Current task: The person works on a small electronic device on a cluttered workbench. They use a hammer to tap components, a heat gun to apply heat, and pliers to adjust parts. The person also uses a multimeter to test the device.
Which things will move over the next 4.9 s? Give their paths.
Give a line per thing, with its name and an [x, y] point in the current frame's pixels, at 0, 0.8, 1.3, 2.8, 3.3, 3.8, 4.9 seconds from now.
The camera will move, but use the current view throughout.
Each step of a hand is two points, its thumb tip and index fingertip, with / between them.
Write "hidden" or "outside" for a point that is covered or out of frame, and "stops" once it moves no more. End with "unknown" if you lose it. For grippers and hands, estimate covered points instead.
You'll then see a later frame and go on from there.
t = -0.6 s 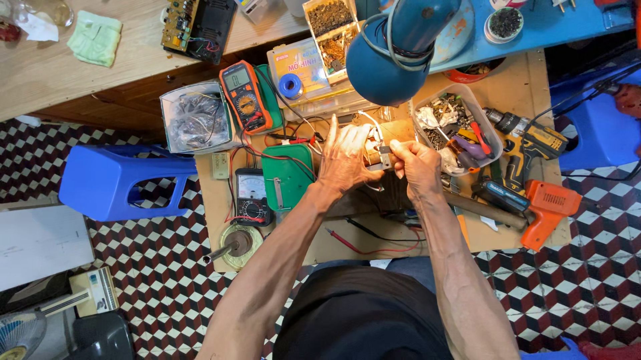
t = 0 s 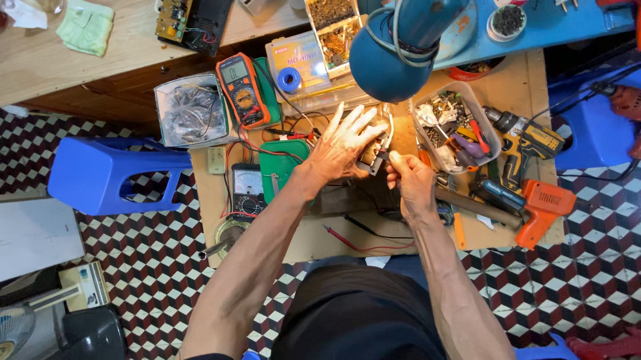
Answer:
small metal transformer with white wires: [375, 151] [381, 143] [372, 140] [361, 132] [361, 135] [358, 129] [364, 136]
blue-handled pliers: [395, 215] [395, 215] [395, 215] [401, 213] [446, 189] [418, 167] [448, 194]
left hand: [367, 175]/[382, 122] [372, 109]/[365, 125] [353, 128]/[350, 105] [364, 156]/[341, 126] [366, 160]/[338, 122] [365, 153]/[332, 125] [374, 161]/[337, 128]
right hand: [394, 156]/[391, 163] [385, 165]/[387, 178] [383, 167]/[387, 181] [416, 230]/[414, 214] [429, 221]/[427, 219] [418, 193]/[431, 195] [452, 213]/[460, 210]

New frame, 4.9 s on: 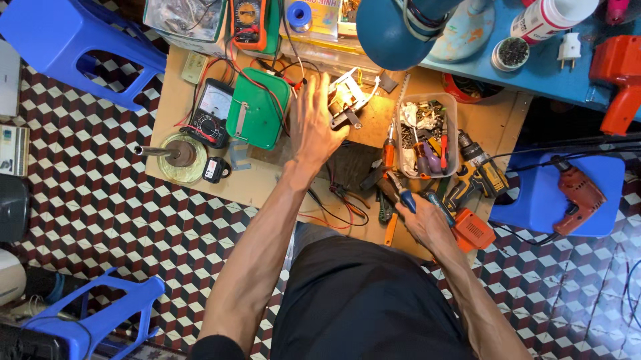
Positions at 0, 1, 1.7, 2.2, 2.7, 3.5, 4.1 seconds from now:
blue-handled pliers: [403, 193] [370, 147] [368, 148] [373, 150] [367, 156] [375, 153] [373, 155]
left hand: [347, 128]/[323, 78] [340, 127]/[326, 81] [356, 122]/[326, 79] [346, 129]/[333, 86] stops
right hand: [398, 205]/[406, 206] [367, 161]/[374, 158] [361, 161]/[371, 171] [371, 166]/[384, 170] [362, 170]/[371, 180] [372, 167]/[384, 172] [368, 168]/[378, 179]

